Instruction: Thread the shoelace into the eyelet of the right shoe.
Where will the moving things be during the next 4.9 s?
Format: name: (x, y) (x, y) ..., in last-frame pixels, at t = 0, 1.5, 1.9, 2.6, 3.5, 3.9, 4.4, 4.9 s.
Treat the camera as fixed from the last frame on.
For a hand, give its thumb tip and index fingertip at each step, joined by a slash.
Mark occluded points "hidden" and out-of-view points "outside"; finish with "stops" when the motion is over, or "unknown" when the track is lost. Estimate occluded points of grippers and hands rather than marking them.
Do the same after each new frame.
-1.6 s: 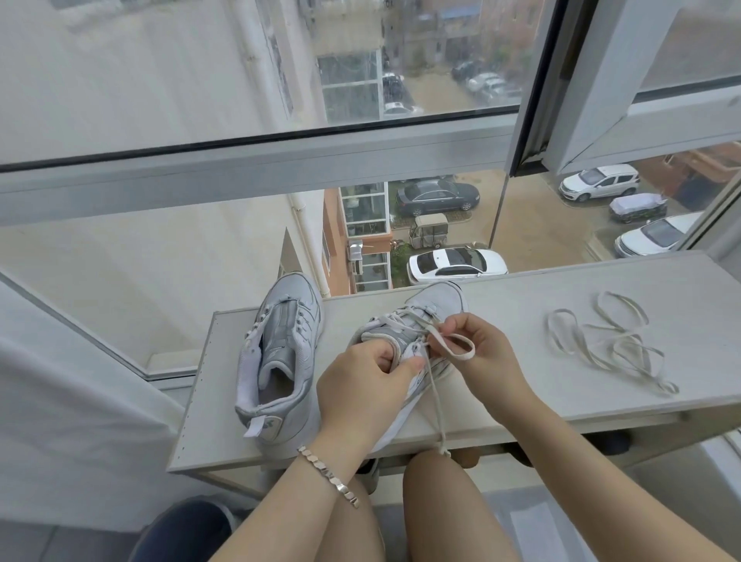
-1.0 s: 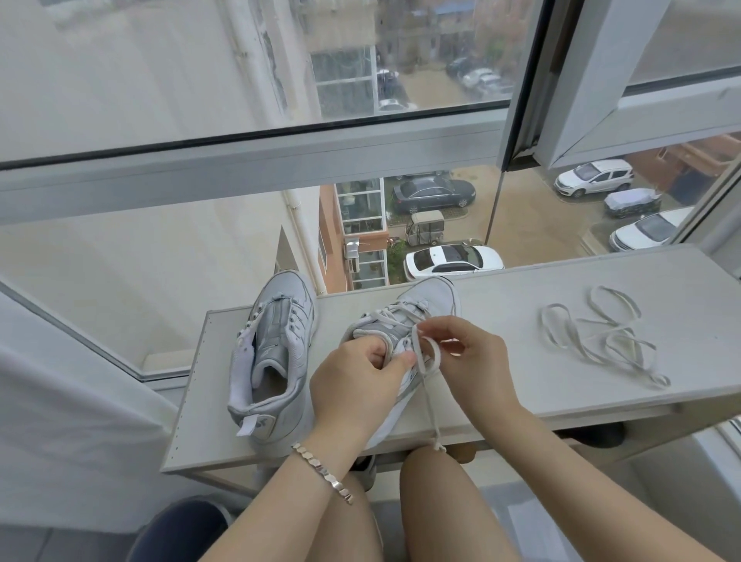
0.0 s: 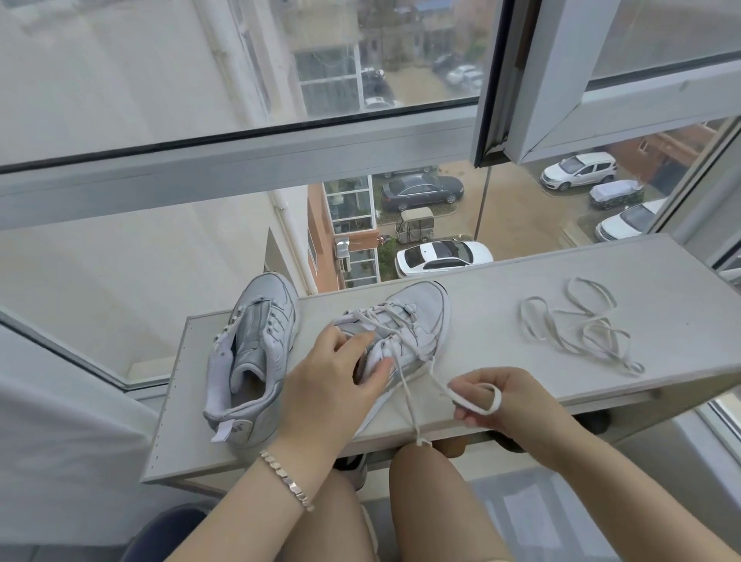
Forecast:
white and grey sneaker: (396, 336) (383, 335) (383, 337) (374, 335) (373, 333) (373, 304) (365, 313) (364, 311)
white flat shoelace: (440, 380) (394, 342) (397, 345) (393, 353) (389, 367) (384, 400) (416, 338) (390, 339)
left hand: (392, 366)/(378, 341) (391, 351)/(386, 354) (391, 352)/(389, 348) (389, 353)/(385, 355) (395, 389)/(396, 346) (370, 350)/(361, 372) (379, 330)/(369, 344) (385, 327)/(382, 350)
right hand: (445, 387)/(446, 403) (392, 336)/(389, 327) (397, 344)/(391, 341) (391, 343)/(381, 343) (375, 349)/(368, 345) (354, 339)/(349, 356) (492, 375)/(506, 394) (382, 311)/(389, 319)

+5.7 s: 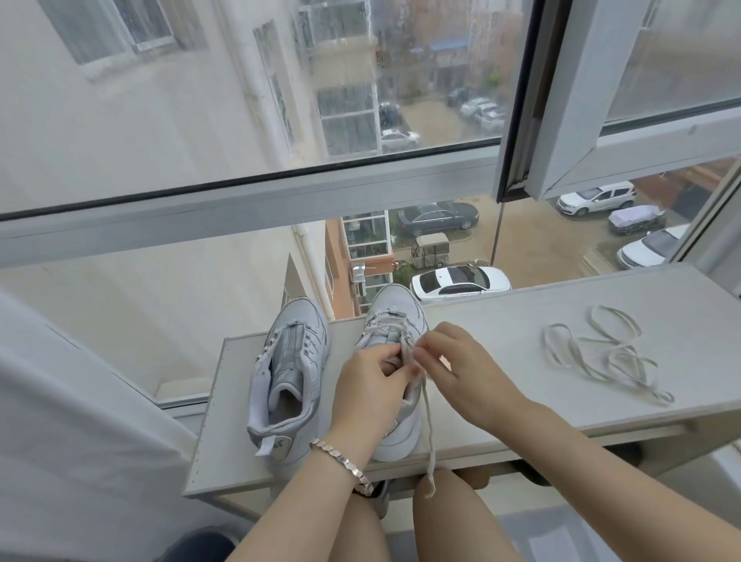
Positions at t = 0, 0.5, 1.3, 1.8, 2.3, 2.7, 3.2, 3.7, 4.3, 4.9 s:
white and grey sneaker: (394, 335) (399, 346) (388, 392) (388, 392) (388, 392) (388, 405) (409, 364) (418, 368) (421, 374) (426, 376)
white flat shoelace: (417, 362) (423, 369) (382, 297) (405, 331) (373, 352) (358, 348) (396, 347) (409, 348) (413, 349) (415, 351)
left hand: (418, 361)/(419, 369) (426, 370)/(433, 369) (383, 257)/(409, 277) (347, 298)/(366, 314) (365, 318)/(367, 326) (347, 325)/(343, 320) (378, 356)/(384, 356) (407, 356)/(409, 356) (412, 355)/(419, 358) (401, 365)/(411, 361)
right hand: (412, 348)/(415, 364) (416, 355)/(428, 377) (376, 300)/(391, 350) (426, 339)/(431, 371) (351, 331)/(353, 339) (356, 353)/(376, 342) (420, 370)/(406, 352) (433, 368)/(425, 359) (431, 365)/(424, 362) (429, 373)/(428, 366)

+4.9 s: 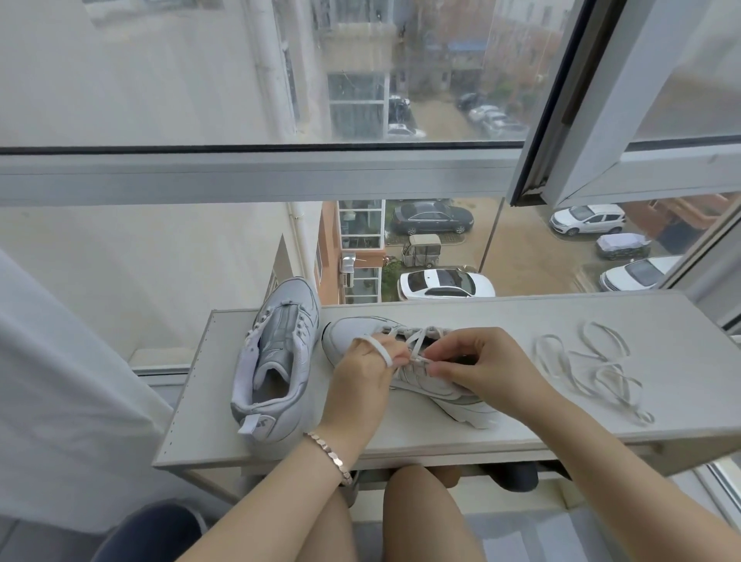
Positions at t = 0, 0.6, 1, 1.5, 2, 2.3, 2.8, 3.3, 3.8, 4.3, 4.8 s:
white and grey sneaker: (421, 371) (416, 374) (422, 374) (406, 356) (404, 371) (406, 373) (402, 374) (419, 377) (412, 383) stops
white flat shoelace: (410, 345) (407, 346) (399, 350) (403, 343) (426, 337) (422, 363) (414, 344) (458, 338) (443, 311) (442, 338) (489, 342)
left hand: (394, 357)/(404, 355) (407, 357)/(409, 362) (420, 363)/(421, 356) (445, 381)/(395, 334) (379, 378)/(368, 323) (383, 371)/(383, 328) (380, 367)/(387, 329) (417, 360)/(420, 353) (421, 326)/(422, 334) (404, 317)/(400, 307) (499, 367)/(495, 374)
right hand: (423, 368)/(423, 361) (424, 373)/(424, 358) (423, 375)/(418, 364) (411, 346)/(412, 356) (616, 213)/(605, 235) (472, 318)/(480, 325) (429, 337)/(441, 369) (512, 285)/(522, 315) (427, 368)/(453, 366) (476, 328)/(488, 339) (494, 303)/(473, 310)

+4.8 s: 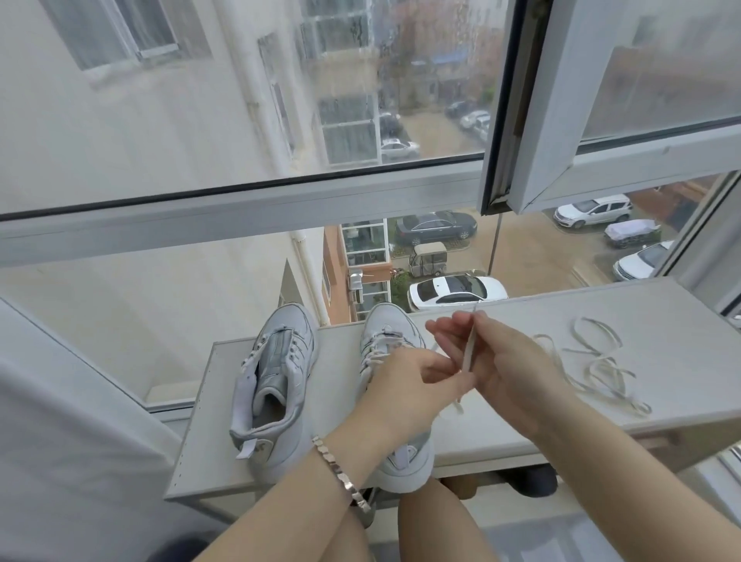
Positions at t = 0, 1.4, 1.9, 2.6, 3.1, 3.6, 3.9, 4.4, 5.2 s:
white and grey sneaker: (391, 348) (401, 379) (400, 385) (402, 385) (390, 392) (387, 388) (389, 396) stops
white flat shoelace: (468, 350) (420, 369) (416, 370) (419, 376) (381, 359) (377, 387) (390, 355) (413, 341) (369, 342)
left hand: (478, 373)/(476, 381) (410, 378)/(413, 388) (401, 384)/(412, 381) (399, 373)/(404, 374) (326, 324)/(331, 330) (322, 376)/(318, 384) (375, 369)/(368, 359) (394, 331)/(412, 371) (374, 344)/(385, 367)
right hand: (471, 311)/(449, 320) (420, 375)/(423, 371) (407, 379)/(416, 380) (397, 394)/(408, 373) (409, 389)/(414, 373) (408, 386)/(411, 362) (422, 374)/(423, 393) (416, 323)/(416, 360) (359, 362)/(356, 369)

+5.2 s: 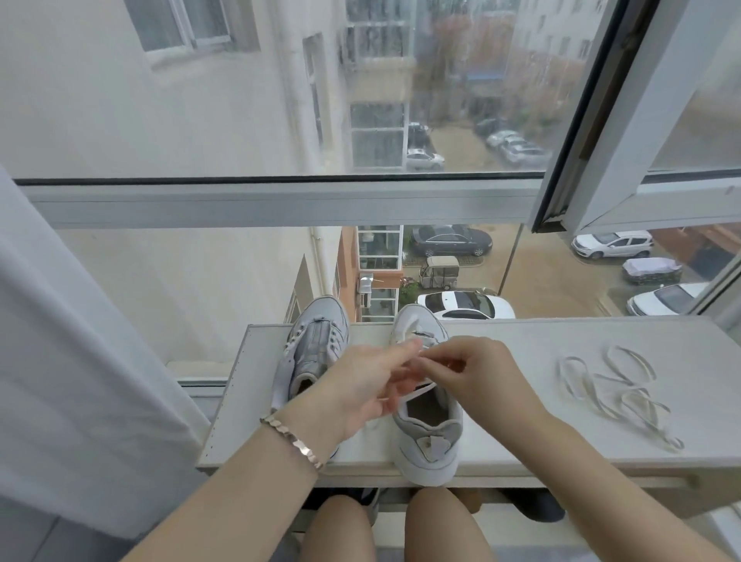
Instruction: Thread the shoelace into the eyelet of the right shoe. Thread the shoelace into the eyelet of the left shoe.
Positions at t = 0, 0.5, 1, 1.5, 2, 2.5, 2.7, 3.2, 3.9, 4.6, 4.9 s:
white and grey sneaker: (425, 396) (417, 398) (421, 383) (432, 386) (433, 388) (432, 381) (439, 379) (453, 390) (457, 387) (527, 369) (527, 369)
white flat shoelace: (415, 341) (397, 341) (417, 360) (426, 366) (424, 366) (426, 364) (432, 360) (462, 382) (520, 353) stops
white flat shoelace: (619, 393) (619, 393) (619, 393) (619, 393) (619, 393) (619, 393) (619, 393) (619, 393) (619, 393) (618, 354) (493, 260)
left hand: (422, 342)/(428, 366) (370, 338)/(365, 332) (399, 376)/(399, 373) (417, 381)/(413, 374) (431, 382)/(426, 378) (440, 389)/(430, 374) (447, 383)/(431, 371) (438, 379)/(414, 353) (445, 380)/(428, 346) (508, 341)/(507, 310) (508, 260)/(536, 251)
right hand: (407, 358)/(405, 364) (395, 354)/(416, 376) (425, 378)/(433, 394) (423, 398)/(424, 393) (429, 394)/(420, 395) (440, 382)/(425, 385) (453, 372)/(443, 382) (592, 337)/(599, 342) (485, 380)/(505, 406) (629, 340)/(627, 367) (499, 233)/(493, 270)

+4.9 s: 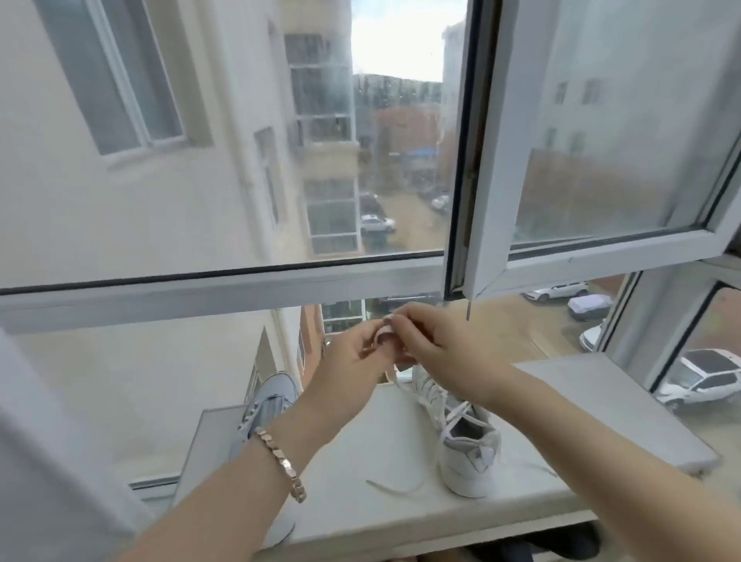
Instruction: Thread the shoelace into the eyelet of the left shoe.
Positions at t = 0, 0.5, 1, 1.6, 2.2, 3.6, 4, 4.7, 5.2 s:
white and grey sneaker: (266, 417) (266, 417) (266, 417) (294, 476) (326, 494) stops
white flat shoelace: (387, 336) (264, 391) (303, 409) (427, 408) (397, 477) (401, 489) (399, 493) (394, 495) (373, 484)
left hand: (401, 333)/(417, 325) (209, 385)/(234, 404) (296, 344)/(321, 360) (280, 459)/(274, 471) (316, 437)/(318, 409) (311, 431)/(324, 411) (313, 431)/(326, 410) (330, 423)/(320, 424) (291, 405)/(295, 414)
right hand: (389, 315)/(390, 342) (373, 309)/(362, 323) (266, 429)/(288, 420) (423, 339)/(425, 363) (352, 401)/(346, 399) (340, 411)/(347, 429) (330, 414)/(333, 421) (335, 423)/(335, 415) (329, 429)/(333, 420)

